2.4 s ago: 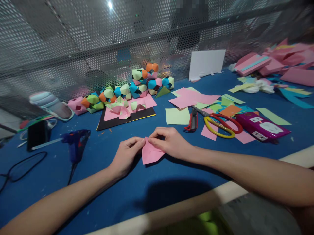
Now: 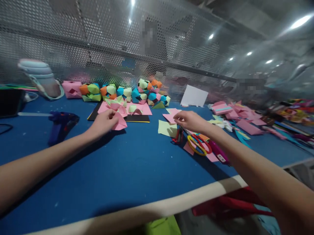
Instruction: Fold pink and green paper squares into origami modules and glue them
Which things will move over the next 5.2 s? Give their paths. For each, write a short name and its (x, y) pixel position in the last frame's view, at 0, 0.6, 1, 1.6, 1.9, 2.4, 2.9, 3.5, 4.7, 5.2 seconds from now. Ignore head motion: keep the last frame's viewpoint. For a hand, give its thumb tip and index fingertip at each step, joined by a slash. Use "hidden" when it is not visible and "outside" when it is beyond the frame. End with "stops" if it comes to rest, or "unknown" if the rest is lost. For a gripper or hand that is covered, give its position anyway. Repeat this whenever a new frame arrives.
folded pink paper module: (120, 123) (116, 124) (114, 125) stops
light green paper square: (167, 129) (163, 127) (162, 126) (156, 136) (154, 137) (150, 125) (145, 131) (145, 152) (147, 153) (149, 144)
left hand: (118, 119)/(120, 119) (124, 118)/(128, 120) (140, 132)/(142, 133) (149, 133)/(146, 138) (144, 130)/(141, 131) (135, 119)/(133, 121) (135, 137)/(133, 125) (142, 145)/(143, 142) (140, 142)/(139, 137) (141, 141)/(141, 140)
right hand: (176, 121)/(173, 122) (165, 133)/(165, 135) (161, 131)/(161, 134) (158, 126)/(159, 127) (160, 122)/(159, 127) (159, 129)/(154, 129) (165, 123)/(160, 116) (151, 142)/(149, 138) (152, 138)/(152, 139) (154, 135)/(154, 135)

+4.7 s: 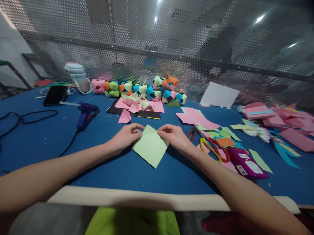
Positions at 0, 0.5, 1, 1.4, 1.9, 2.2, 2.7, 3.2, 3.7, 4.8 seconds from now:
light green paper square: (152, 146) (155, 139) (151, 141) (148, 146) (145, 146) stops
left hand: (145, 135)/(146, 131) (146, 134)/(147, 134) (142, 132)/(144, 132) (140, 134)/(140, 135) (136, 133)/(141, 135) (137, 132)/(142, 132) (137, 132)/(141, 133) (138, 132)/(142, 134) (138, 132)/(141, 134) (142, 132)/(142, 134)
right hand: (158, 133)/(158, 134) (160, 130)/(161, 131) (159, 138)/(154, 136) (158, 144)/(147, 142) (151, 149)/(144, 146) (150, 148)/(146, 148) (150, 150)/(143, 148) (149, 152)/(143, 150) (148, 154)/(142, 152) (150, 155)/(143, 153)

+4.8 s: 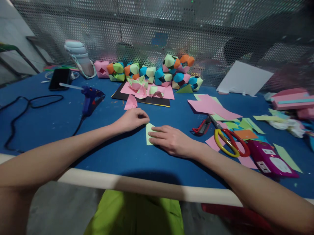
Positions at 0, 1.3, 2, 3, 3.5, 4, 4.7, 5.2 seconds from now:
light green paper square: (149, 134) (150, 134) (159, 137) (157, 136) (160, 137) (158, 136) stops
left hand: (148, 120)/(149, 121) (153, 141)/(148, 137) (151, 143)/(151, 137) (151, 143)/(150, 136) (151, 143)/(150, 135) (151, 143)/(150, 134) (156, 140)/(154, 123) (155, 131)/(155, 123)
right hand: (157, 144)/(150, 142) (160, 144)/(148, 142) (181, 147)/(184, 154) (169, 149)/(167, 149) (187, 148)/(185, 154) unknown

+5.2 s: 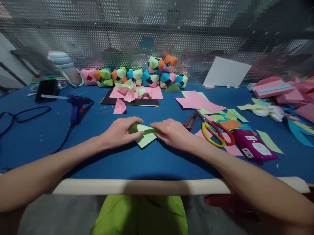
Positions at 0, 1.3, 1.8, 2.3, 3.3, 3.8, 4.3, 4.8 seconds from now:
light green paper square: (146, 135) (147, 135) (144, 141) (141, 142) (139, 142) (139, 143) (143, 146) (149, 143)
left hand: (143, 132)/(143, 125) (135, 128)/(136, 129) (131, 130)/(133, 132) (130, 129)/(132, 132) (130, 129)/(132, 131) (131, 126)/(136, 129) (140, 140)/(139, 141) (138, 140)/(140, 141)
right hand: (156, 132)/(150, 129) (158, 133)/(157, 133) (155, 139)/(142, 138) (155, 142)/(141, 142) (149, 148)/(141, 144) (149, 149)/(141, 144) (151, 149)/(146, 148) (167, 148)/(175, 153)

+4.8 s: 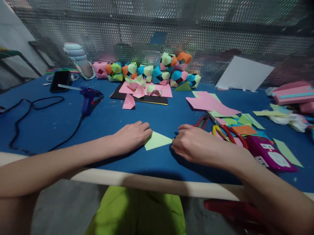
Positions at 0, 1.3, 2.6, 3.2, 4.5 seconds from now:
light green paper square: (156, 140) (152, 138) (149, 139) (151, 141) (156, 140)
left hand: (145, 136)/(147, 137) (143, 128)/(147, 127) (140, 128)/(140, 134) (150, 143)/(143, 140) (153, 146)/(148, 133)
right hand: (175, 146)/(183, 153) (168, 135)/(162, 134) (158, 145)/(154, 145) (159, 145)/(154, 146) (173, 136)/(172, 139)

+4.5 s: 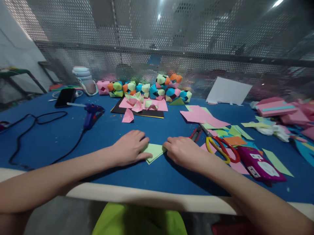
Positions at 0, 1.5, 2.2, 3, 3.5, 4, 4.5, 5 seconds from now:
light green paper square: (154, 152) (152, 136) (152, 138) (152, 142) (151, 134) (151, 137) (153, 140) (156, 148)
left hand: (152, 158)/(146, 145) (149, 131)/(151, 126) (151, 139)/(155, 129) (147, 129)/(152, 130) (147, 136)/(150, 123) (150, 135)/(153, 127) (150, 132)/(151, 132) (157, 138)/(156, 145)
right hand: (169, 148)/(169, 150) (159, 137)/(160, 126) (158, 142)/(156, 133) (160, 142)/(154, 136) (161, 133)/(160, 126) (160, 132)/(161, 132) (161, 132)/(162, 134) (158, 136)/(161, 137)

